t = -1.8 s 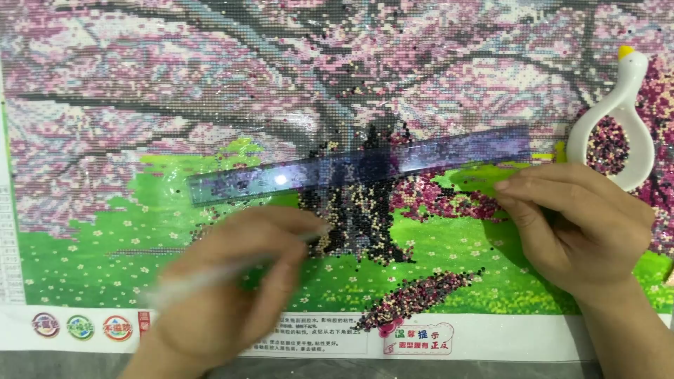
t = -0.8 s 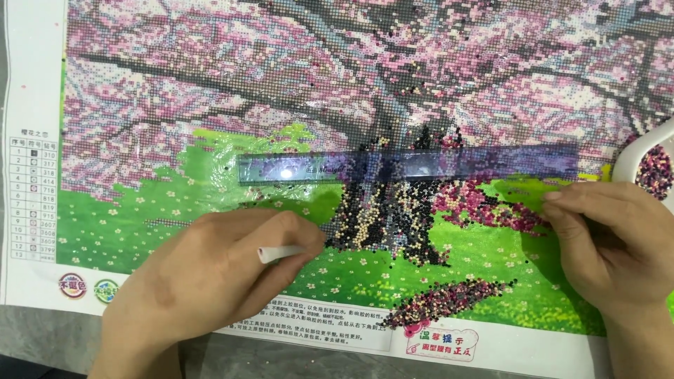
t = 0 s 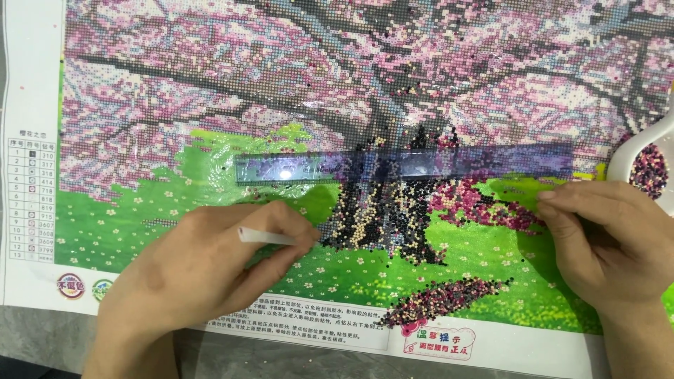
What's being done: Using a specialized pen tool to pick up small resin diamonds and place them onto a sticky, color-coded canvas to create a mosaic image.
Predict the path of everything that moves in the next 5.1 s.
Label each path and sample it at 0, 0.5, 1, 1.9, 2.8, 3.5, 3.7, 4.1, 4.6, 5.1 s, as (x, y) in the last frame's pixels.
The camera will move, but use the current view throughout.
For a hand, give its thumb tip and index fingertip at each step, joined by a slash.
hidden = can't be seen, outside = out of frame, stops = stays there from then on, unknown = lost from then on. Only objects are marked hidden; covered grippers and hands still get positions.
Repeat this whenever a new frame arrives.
translucent white diamond painting pen: (270, 238) (268, 264) (378, 349) (381, 350) (339, 306) (330, 275) (359, 278) (470, 240) (428, 199) (444, 212)
left hand: (299, 249)/(299, 240) (315, 279)/(318, 263) (389, 323)/(398, 330) (388, 326)/(402, 328) (382, 345)/(379, 324) (376, 318)/(359, 293) (427, 320)/(426, 299) (506, 236)/(519, 232) (472, 213)/(474, 195) (482, 226)/(489, 207)
right hand: (541, 199)/(550, 196) (540, 196)/(547, 198) (540, 202)/(541, 204) (539, 199)/(542, 204) (539, 202)/(541, 204) (539, 202)/(540, 204) (543, 204)/(546, 206) (556, 220)/(542, 213) (585, 199)/(562, 204) (593, 195)/(588, 196)

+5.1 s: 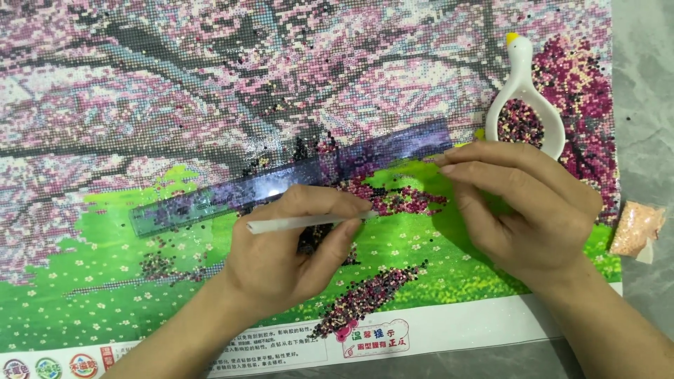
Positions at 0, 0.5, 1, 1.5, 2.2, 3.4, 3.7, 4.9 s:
translucent white diamond painting pen: (310, 221) (321, 203) (325, 204) (325, 203) (284, 176) (288, 173) (295, 173) (273, 149)
left hand: (351, 225)/(352, 205) (358, 213)/(368, 191) (357, 217)/(366, 195) (357, 216)/(369, 195) (326, 185)/(333, 167) (326, 184)/(331, 164) (329, 186)/(332, 164) (320, 165)/(310, 149)
right hand: (454, 167)/(447, 170) (446, 202)/(424, 202) (436, 196)/(411, 197) (445, 202)/(413, 200) (439, 206)/(414, 196) (441, 208)/(413, 197) (435, 207)/(411, 198) (400, 197)/(377, 190)

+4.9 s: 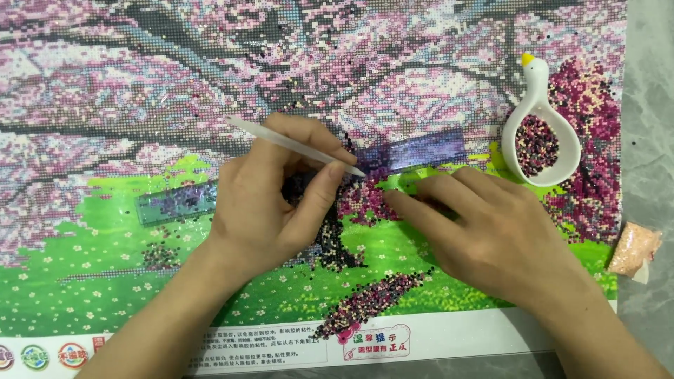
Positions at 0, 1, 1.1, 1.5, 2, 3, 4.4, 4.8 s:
translucent white diamond painting pen: (296, 146) (296, 142) (299, 145) (323, 169) (334, 178) (332, 171) (313, 159) (309, 154)
left hand: (342, 166)/(333, 150) (335, 166)/(330, 145) (335, 166)/(332, 152) (348, 187)/(349, 166) (358, 191)/(357, 176) (354, 188)/(354, 173) (344, 179)/(340, 160) (343, 175)/(340, 158)
right hand: (413, 203)/(391, 195) (427, 203)/(376, 194) (420, 201)/(382, 193) (423, 203)/(390, 191) (424, 201)/(392, 194) (423, 202)/(389, 193) (433, 206)/(380, 188) (429, 201)/(374, 191)

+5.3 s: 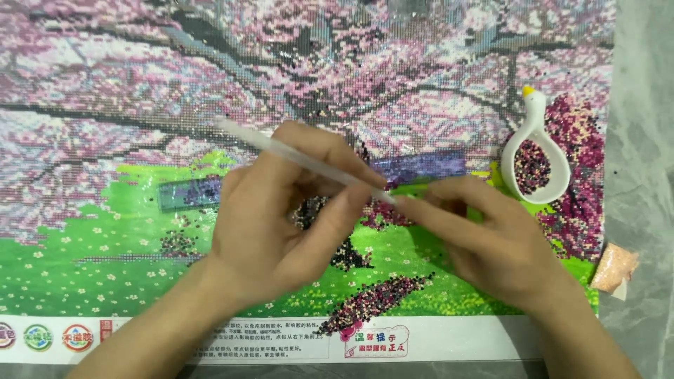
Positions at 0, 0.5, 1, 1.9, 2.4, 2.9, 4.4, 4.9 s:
translucent white diamond painting pen: (305, 161) (359, 241) (363, 235) (363, 255) (364, 219) (357, 242) (381, 233) (362, 223)
left hand: (365, 186)/(360, 171) (419, 273)/(425, 250) (425, 268)/(413, 244) (430, 282)/(399, 256) (401, 247)/(364, 217) (419, 271)/(402, 248) (407, 270)/(391, 238) (383, 260)/(375, 231)
right hand: (433, 213)/(402, 202) (454, 284)/(506, 187) (455, 283)/(507, 195) (455, 294)/(517, 206) (468, 289)/(509, 208) (471, 282)/(511, 200) (449, 304)/(473, 225) unknown

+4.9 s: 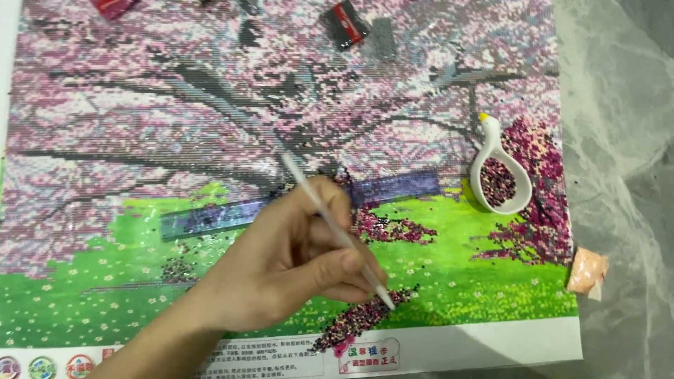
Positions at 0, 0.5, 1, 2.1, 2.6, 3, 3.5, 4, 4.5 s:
translucent white diamond painting pen: (337, 230) (303, 247) (299, 291) (347, 294) (382, 287) (385, 289) (370, 265) (387, 300) (388, 299)
left hand: (356, 260)/(349, 236) (335, 268)/(329, 252) (328, 296)/(339, 279) (372, 297)/(385, 290) (393, 292)/(406, 283) (396, 293)/(406, 285) (390, 280)/(399, 272) (400, 296)/(411, 291) (402, 295)/(411, 290)

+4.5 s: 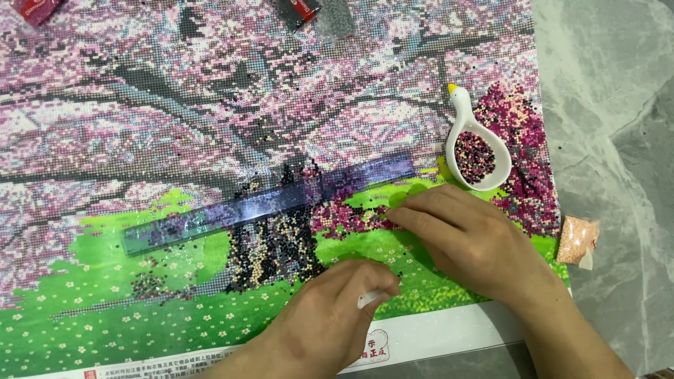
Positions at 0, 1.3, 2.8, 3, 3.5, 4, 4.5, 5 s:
translucent white diamond painting pen: (369, 299) (311, 251) (266, 329) (258, 328) (236, 314) (316, 293) (370, 260) (388, 253)
left hand: (382, 294)/(392, 287) (346, 267)/(343, 253) (311, 308)/(319, 315) (309, 305)/(312, 315) (308, 309)/(291, 303) (352, 292)/(367, 270) (382, 269)/(391, 257) (387, 265)/(402, 251)
right hand: (410, 222)/(392, 213) (433, 290)/(390, 282) (410, 284)/(392, 268) (409, 289)/(400, 282) (404, 274)/(404, 274) (435, 268)/(417, 262) (431, 266)/(408, 256) (433, 264)/(415, 256)

